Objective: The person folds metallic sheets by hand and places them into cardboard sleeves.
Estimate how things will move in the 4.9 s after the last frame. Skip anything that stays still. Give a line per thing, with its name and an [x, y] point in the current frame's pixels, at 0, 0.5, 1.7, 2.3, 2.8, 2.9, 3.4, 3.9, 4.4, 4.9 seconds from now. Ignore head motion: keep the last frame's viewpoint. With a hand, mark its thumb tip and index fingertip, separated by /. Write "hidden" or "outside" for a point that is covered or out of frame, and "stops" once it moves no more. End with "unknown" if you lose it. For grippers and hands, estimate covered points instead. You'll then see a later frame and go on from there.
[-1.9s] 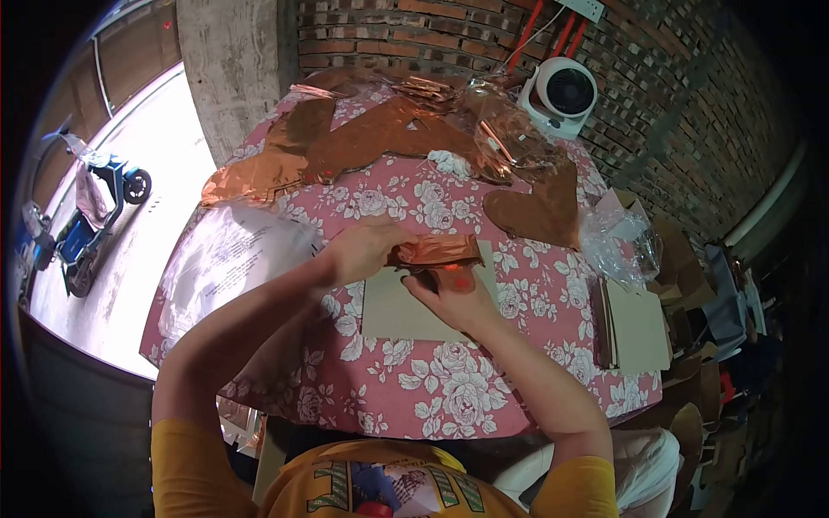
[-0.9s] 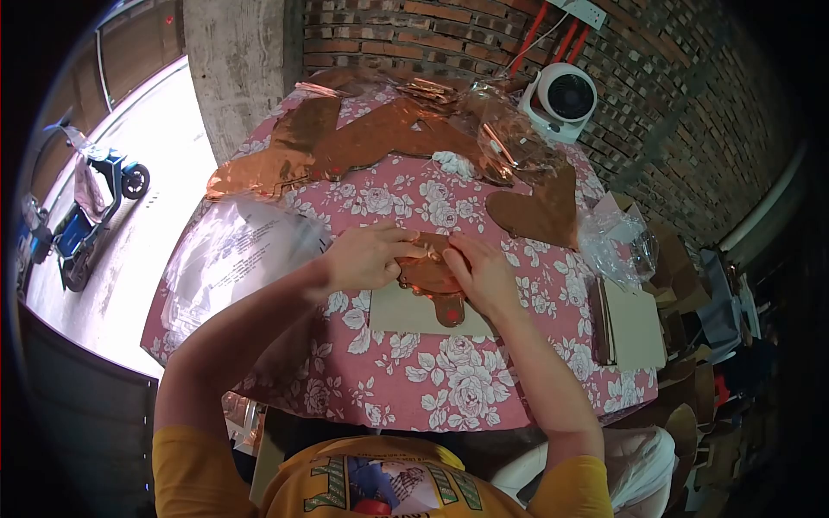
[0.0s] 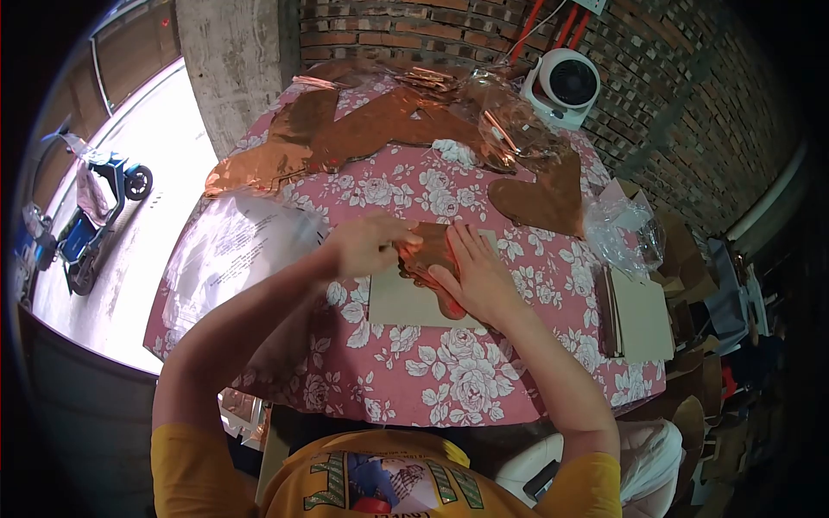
folded copper foil sheet: [431, 256] [436, 257] [440, 271] [427, 300] [424, 296] [423, 297] [418, 310] [426, 344] [555, 301] [525, 311]
beige cardboard backing card: [429, 282] [429, 282] [546, 300] [544, 287] [544, 287] [544, 287] [544, 287] [544, 287] [540, 273] [488, 288]
left hand: [387, 247]/[414, 233] [421, 264]/[425, 229] [418, 272]/[431, 242] [410, 318]/[430, 292] [409, 324]/[424, 287] [411, 326]/[427, 288] [403, 272]/[395, 247] [406, 294]/[410, 299] [500, 264]/[497, 259] [449, 332]/[461, 297]
right hand: [432, 270]/[455, 226] [432, 272]/[454, 228] [585, 329]/[590, 304] [453, 351]/[443, 332] [436, 316]/[443, 300] [436, 326]/[437, 310] [422, 363]/[429, 340] [414, 406]/[437, 369] [581, 314]/[570, 315] [557, 321]/[547, 324]

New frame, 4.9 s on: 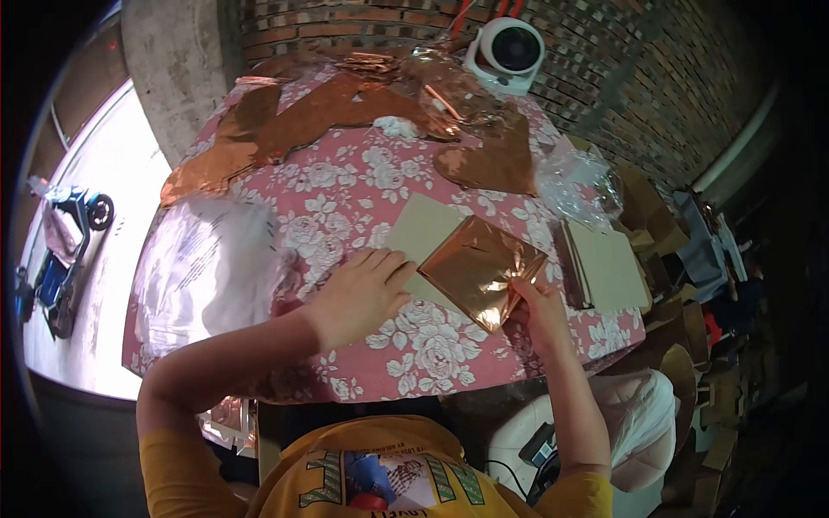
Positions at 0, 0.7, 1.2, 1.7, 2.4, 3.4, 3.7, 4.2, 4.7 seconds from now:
folded copper foil sheet: [482, 272] [461, 280] [459, 282] [470, 279] [494, 276] [447, 279] [447, 280] [448, 285] [442, 284]
beige cardboard backing card: [440, 253] [422, 279] [426, 284] stops
small white ribbon bundle: hidden hidden [382, 123] [364, 142] hidden hidden hidden hidden hidden
left hand: [406, 301]/[412, 264] [391, 324]/[393, 298] [371, 120]/[372, 116] [351, 148]/[349, 154] [409, 265]/[410, 256] [441, 312]/[448, 264] [441, 322]/[452, 268] [440, 330]/[453, 271] [438, 332]/[453, 271]
right hand: [516, 278]/[507, 283] [499, 287]/[491, 296] [496, 293]/[485, 307] [513, 288]/[506, 295] [533, 293]/[525, 303] [473, 299]/[468, 298] [472, 298]/[467, 296] [487, 296]/[482, 300] [454, 226]/[462, 229]

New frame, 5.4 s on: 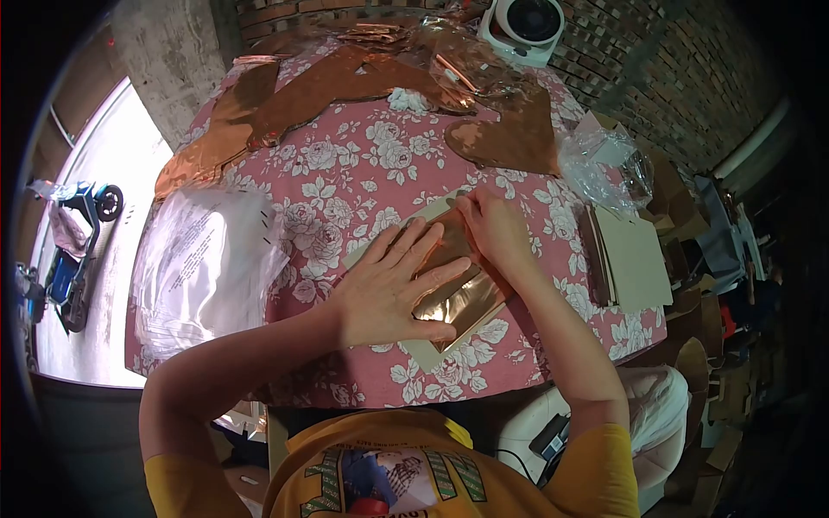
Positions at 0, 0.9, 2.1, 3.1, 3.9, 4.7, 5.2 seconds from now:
folded copper foil sheet: [449, 278] [436, 273] [440, 280] [447, 276] [460, 278] [481, 282] [487, 302]
beige cardboard backing card: [433, 278] [424, 275] [427, 280] [434, 275] [444, 276] [472, 283] [479, 303]
clear plastic bag with printed warning: [210, 264] [210, 264] [210, 264] [210, 264] [210, 264] [202, 281] [216, 270]
left hand: [448, 333]/[466, 260] [475, 344]/[465, 279] [461, 326]/[464, 276] [472, 310]/[465, 252] [470, 304]/[462, 246] [205, 273]/[184, 255] [202, 273]/[192, 273]
right hand: [461, 198]/[469, 206] [456, 200]/[464, 197] [455, 201]/[465, 196] [477, 198]/[482, 194] [495, 285]/[481, 295] [523, 309]/[518, 312] [527, 331]/[524, 329]

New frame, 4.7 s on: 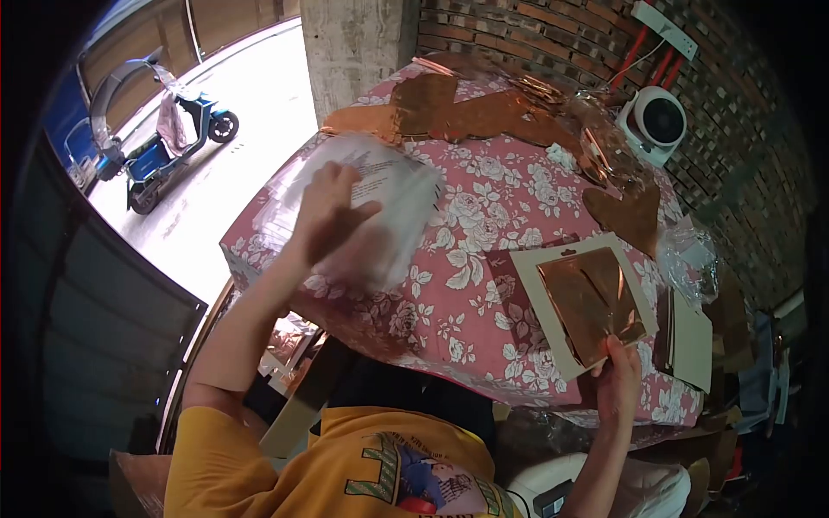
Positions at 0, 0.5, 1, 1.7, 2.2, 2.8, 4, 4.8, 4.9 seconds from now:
folded copper foil sheet: [591, 304] [590, 322] [639, 347] [589, 372] [576, 379] [521, 426] [546, 388] [538, 384] [539, 383]
beige cardboard backing card: [583, 304] [582, 322] [629, 348] [580, 371] [566, 379] [511, 425] [537, 386] stops
clear plastic bag with printed warning: [356, 211] [363, 213] [477, 283] [519, 332] [516, 332] [526, 331] [522, 326] [516, 322] [515, 324]
left hand: [372, 204]/[361, 180] [357, 206]/[345, 202] [510, 272]/[500, 263] [497, 339]/[514, 308] [501, 338]/[511, 317] [517, 327]/[510, 321] [528, 342]/[514, 330] [492, 337]/[494, 325] [491, 347]/[494, 338]
right hand: [614, 334]/[609, 337] [612, 354]/[609, 353] [650, 386]/[644, 386] [613, 404]/[602, 408] [601, 409]/[593, 413] [562, 441]/[551, 456] [571, 415]/[562, 418] [564, 414]/[555, 419] [563, 411]/[552, 415]

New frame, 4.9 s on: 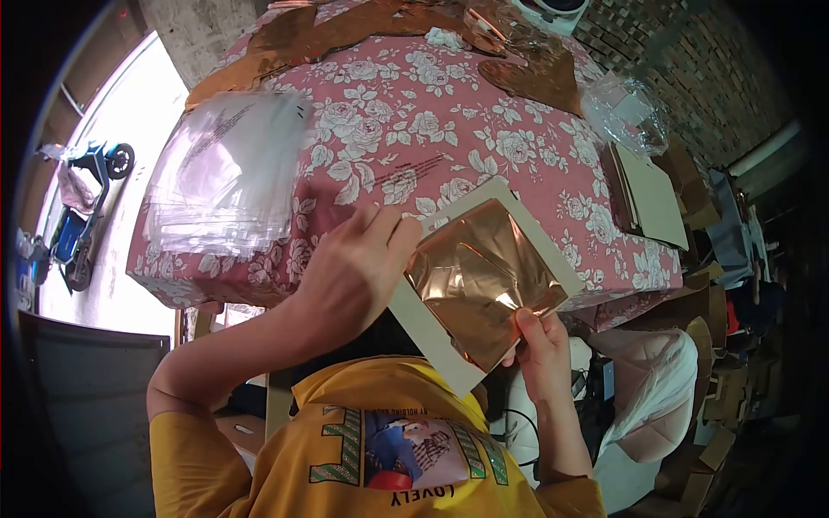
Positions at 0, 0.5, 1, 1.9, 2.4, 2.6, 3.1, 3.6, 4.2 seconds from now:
folded copper foil sheet: [484, 281] [479, 279] [465, 283] [458, 273] stops
beige cardboard backing card: [477, 282] [472, 279] [457, 280] [446, 274] stops
clear plastic bag with printed warning: [427, 220] [432, 235] [441, 241] [434, 262] [427, 268] stops
left hand: [404, 257]/[401, 244] [426, 256]/[441, 206] [467, 234]/[470, 180] [399, 334]/[411, 327] [399, 359]/[416, 340] [401, 359]/[413, 339] [399, 371]/[415, 347] [404, 374]/[419, 342] [399, 354]/[414, 331]
right hand: [525, 306]/[515, 314] [513, 311]/[499, 323] [498, 308]/[491, 322] [501, 303]/[487, 305] [501, 301]/[487, 307] [501, 301]/[486, 309] [498, 300]/[487, 310] [497, 302]/[487, 318] [499, 301]/[487, 310]

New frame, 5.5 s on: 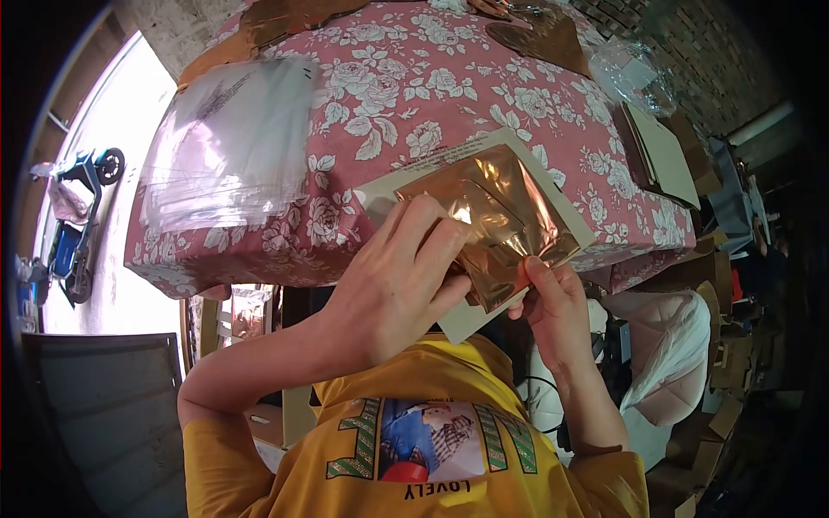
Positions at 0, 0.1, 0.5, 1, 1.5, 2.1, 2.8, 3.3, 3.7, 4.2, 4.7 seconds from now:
folded copper foil sheet: [490, 223] [490, 223] [486, 221] [484, 219] [478, 219] [477, 220] [476, 227] [468, 219] [457, 209] [450, 201] [457, 186]
beige cardboard backing card: [475, 227] [476, 227] [476, 225] [475, 223] [468, 222] [469, 222] [469, 229] [462, 224] [452, 217] [448, 208] [455, 191]
clear plastic bag with printed warning: [468, 218] [469, 218] [470, 215] [469, 213] [462, 210] [462, 210] [465, 216] [460, 218] [450, 214] [448, 206] [455, 191]
left hand: [456, 281]/[465, 236] [455, 280]/[459, 245] [448, 280]/[451, 267] [445, 342]/[449, 277] [421, 280]/[431, 274] [412, 281]/[422, 275] [437, 190]/[424, 130] [399, 197]/[408, 141] [435, 349]/[392, 243] [434, 313]/[401, 232] [412, 280]/[384, 219]
right hand: [534, 256]/[522, 267] [533, 255]/[522, 268] [532, 255]/[521, 272] [529, 256]/[515, 266] [521, 258]/[511, 268] [521, 256]/[509, 271] [519, 259]/[503, 274] [511, 254]/[495, 260] [507, 241]/[493, 247] [501, 235]/[486, 243] [486, 296]/[502, 295]

